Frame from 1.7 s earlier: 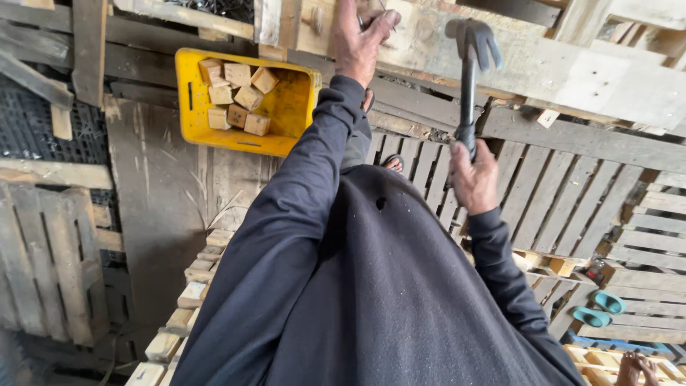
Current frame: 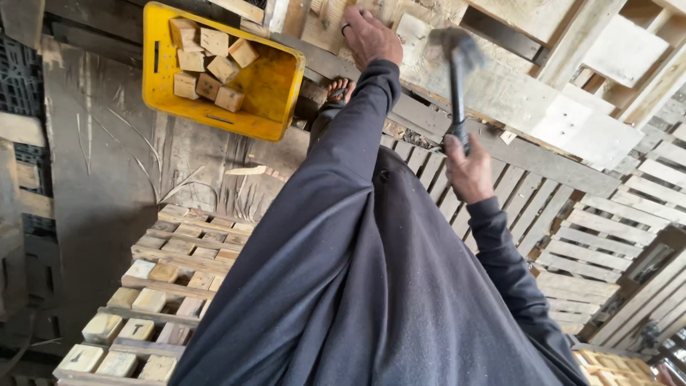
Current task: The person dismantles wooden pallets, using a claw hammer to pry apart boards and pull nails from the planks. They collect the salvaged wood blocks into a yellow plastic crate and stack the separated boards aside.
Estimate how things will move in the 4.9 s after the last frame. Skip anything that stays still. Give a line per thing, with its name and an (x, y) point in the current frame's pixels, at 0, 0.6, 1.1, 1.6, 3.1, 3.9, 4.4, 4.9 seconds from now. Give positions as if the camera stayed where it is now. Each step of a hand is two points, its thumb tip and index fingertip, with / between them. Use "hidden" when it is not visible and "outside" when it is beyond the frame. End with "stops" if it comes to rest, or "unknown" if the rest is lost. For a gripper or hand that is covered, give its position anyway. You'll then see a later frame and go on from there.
claw hammer: (458, 86) (538, 70) (466, 73) (424, 110) outside hidden hidden hidden
wooden plank with attached blocks: (514, 94) (514, 94) (514, 94) (514, 94) (518, 119) (516, 107) (462, 46) (493, 136)
left hand: (363, 7)/(362, 5) (367, 9)/(361, 1) (359, 11)/(357, 5) (363, 21)/(367, 15) (492, 78)/(477, 77) (531, 60)/(530, 48) (521, 108)/(531, 31) (474, 128)/(478, 100)
right hand: (467, 133)/(464, 135) (514, 144)/(500, 145) (451, 146)/(448, 146) (415, 158)/(424, 157) outside (521, 129)/(545, 111) (526, 110)/(535, 98) (435, 221)/(433, 211)

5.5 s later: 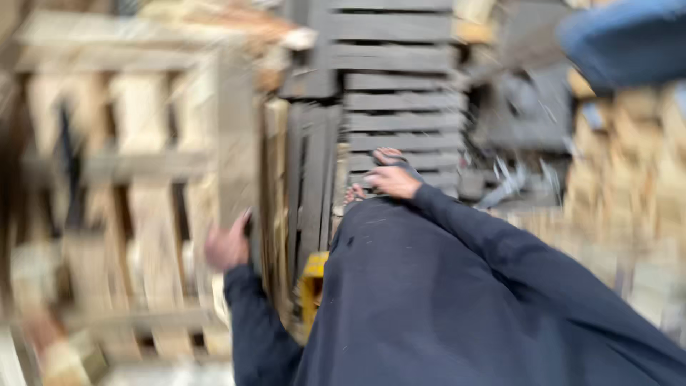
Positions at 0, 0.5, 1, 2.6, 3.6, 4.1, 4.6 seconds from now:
wooden plank with attached blocks: (236, 172) (380, 177) (545, 239) outside outside outside hidden
left hand: (246, 213)/(229, 234) (322, 226)/(326, 221) (501, 237)/(491, 219) outside outside outside outside
right hand: (363, 175)/(356, 168) (398, 206)/(398, 196) (525, 258)/(509, 240) unknown

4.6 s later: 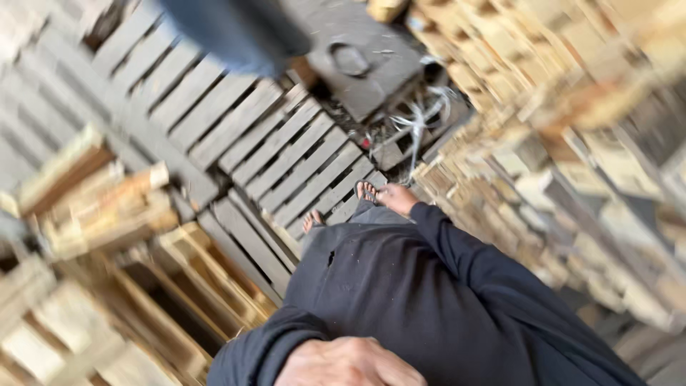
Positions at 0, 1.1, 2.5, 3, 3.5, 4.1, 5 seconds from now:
bunch of wooden blocks: hidden hidden hidden (355, 371) (351, 361) (342, 357) outside
left hand: outside (369, 336)/(370, 326) (347, 290)/(364, 286) (348, 332)/(366, 348) (358, 339)/(373, 331) (348, 336)/(359, 329) outside
right hand: (372, 192)/(373, 186) (291, 185)/(299, 178) (272, 279)/(269, 271) (326, 345)/(320, 341) (337, 365)/(329, 363) (332, 360)/(325, 353) outside

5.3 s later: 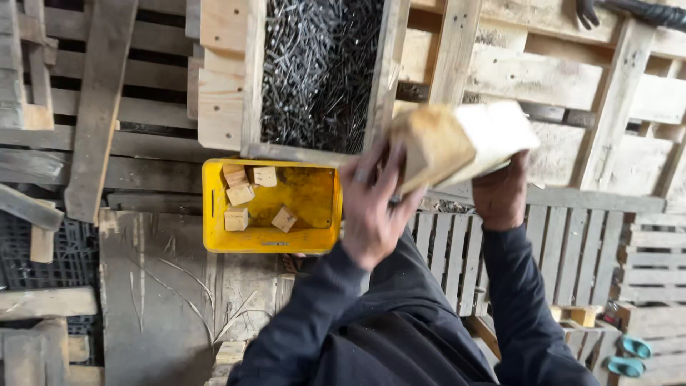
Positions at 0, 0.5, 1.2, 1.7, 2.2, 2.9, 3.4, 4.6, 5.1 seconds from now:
bunch of wooden blocks: (461, 145) outside hidden hidden hidden hidden hidden outside outside
bunch of wooden blocks: (257, 198) (257, 198) (257, 198) (257, 198) (260, 220) (275, 169) (260, 188) (461, 44) (428, 5)
left hand: (427, 186)/(398, 142) outside (396, 181)/(391, 169) (260, 241)/(243, 234) (240, 220)/(220, 219) unknown
right hand: (526, 147)/(501, 115) outside (397, 187)/(396, 178) (267, 237)/(265, 218) (249, 235)/(240, 214) (273, 175)/(284, 164) (269, 194)/(265, 176) (459, 114)/(485, 77) (400, 15)/outside

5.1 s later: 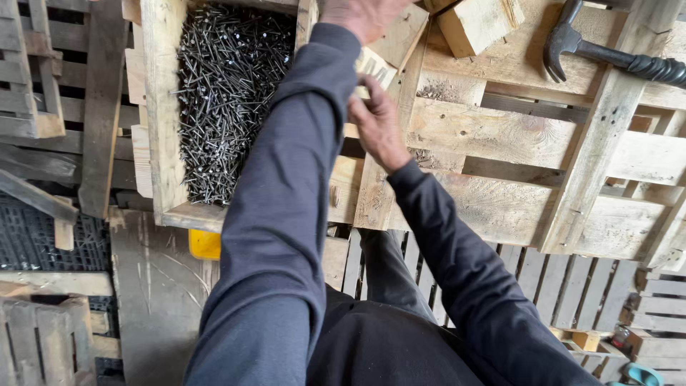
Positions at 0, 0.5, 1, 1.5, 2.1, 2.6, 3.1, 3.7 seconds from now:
bunch of wooden blocks: (384, 54) (355, 64) hidden hidden hidden hidden hidden hidden
wooden block: hidden hidden hidden hidden (230, 230) (261, 232) (410, 266) (402, 208)
right hand: (334, 80)/(334, 54) (377, 147)/(380, 125) (312, 283)/(307, 276) (245, 225)/(240, 217) (228, 229)/(218, 214) (265, 228)/(266, 227) (407, 296)/(430, 263) (410, 233)/(420, 185)

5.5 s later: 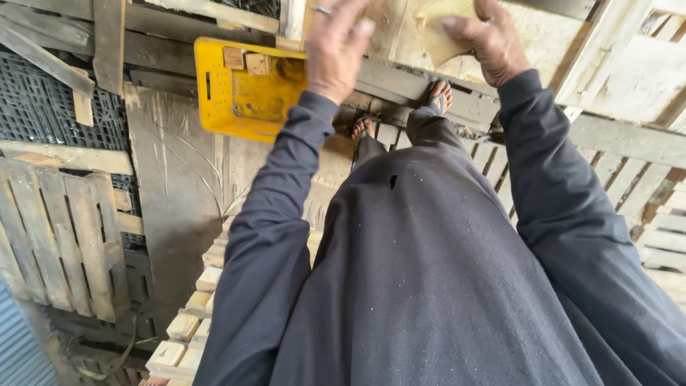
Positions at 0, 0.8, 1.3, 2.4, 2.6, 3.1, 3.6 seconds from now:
wooden block: (446, 32) (424, 80) (421, 23) (428, 38) (424, 48) (432, 32) (403, 33)
wooden block: hidden hidden hidden outside outside (502, 27) (502, 27)
left hand: (388, 33)/(386, 2) (377, 58)/(378, 56) (391, 80)/(372, 64) outside outside/(395, 2) (437, 3)/outside (461, 60)/outside
right hand: (446, 26)/outside (422, 84)/(445, 31) (414, 48)/outside outside outside unknown

